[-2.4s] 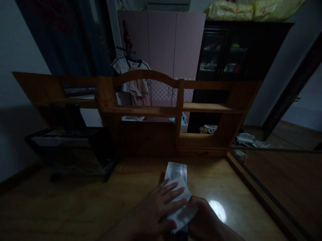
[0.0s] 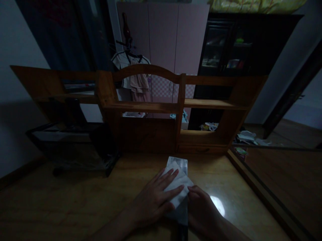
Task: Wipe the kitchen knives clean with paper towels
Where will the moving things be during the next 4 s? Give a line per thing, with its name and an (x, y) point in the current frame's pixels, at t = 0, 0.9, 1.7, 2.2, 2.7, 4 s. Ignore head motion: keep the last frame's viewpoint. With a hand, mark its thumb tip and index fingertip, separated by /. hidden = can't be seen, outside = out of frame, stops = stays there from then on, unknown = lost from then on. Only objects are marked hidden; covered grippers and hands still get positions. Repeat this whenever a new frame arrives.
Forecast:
white paper towel: (176, 185) (178, 189) (175, 177) (182, 194) (172, 175) (174, 176)
left hand: (176, 212)/(184, 187) (177, 228)/(187, 193) (175, 216)/(180, 179) (178, 232)/(189, 196) (177, 208)/(180, 177) (176, 205)/(179, 178)

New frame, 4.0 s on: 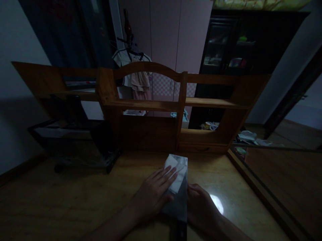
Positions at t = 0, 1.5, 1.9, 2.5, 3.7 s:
steel cleaver with black handle: (178, 193) hidden hidden (162, 174) (164, 175)
white paper towel: (174, 174) (160, 158) (166, 166) (168, 177) (169, 177)
left hand: (176, 202)/(179, 176) (159, 176)/(159, 156) (166, 194)/(170, 166) (172, 201)/(176, 177) (169, 188)/(176, 174)

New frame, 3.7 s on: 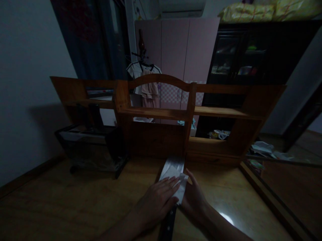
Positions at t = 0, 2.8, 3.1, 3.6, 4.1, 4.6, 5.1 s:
white paper towel: (177, 188) (173, 194) (165, 177) (175, 193) (170, 181) (181, 173) (179, 163)
left hand: (177, 201)/(184, 185) (174, 221)/(181, 203) (167, 191)/(172, 183) (174, 205)/(183, 202) (168, 189)/(177, 186) (184, 182)/(190, 174) (186, 172)/(190, 165)

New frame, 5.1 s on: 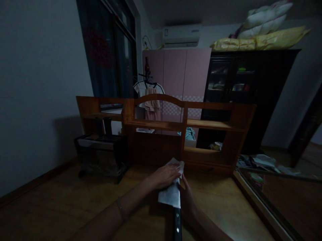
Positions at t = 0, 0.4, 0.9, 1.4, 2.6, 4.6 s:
white paper towel: (174, 169) (169, 165) (164, 166) (175, 173) (176, 191) (167, 191)
left hand: (179, 176)/(184, 171) (169, 174)/(174, 165) (163, 174)/(169, 167) (179, 185)/(183, 176) (179, 188)/(182, 188) (163, 193)/(173, 195)

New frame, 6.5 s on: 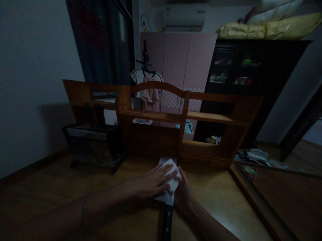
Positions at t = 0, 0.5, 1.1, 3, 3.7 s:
left hand: (169, 189)/(177, 173) (175, 186)/(179, 172) (173, 185)/(178, 172) (178, 186)/(181, 176) (172, 180)/(172, 165)

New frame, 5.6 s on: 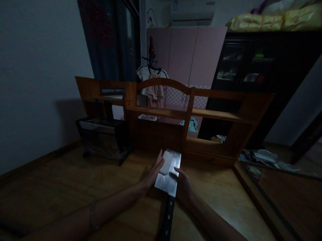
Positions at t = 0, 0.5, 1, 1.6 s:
white paper towel: (166, 163) (166, 162) (172, 168) (171, 169)
left hand: (162, 159)/(162, 150) (165, 157)/(166, 156) (173, 169)/(180, 163) (171, 174)/(179, 170)

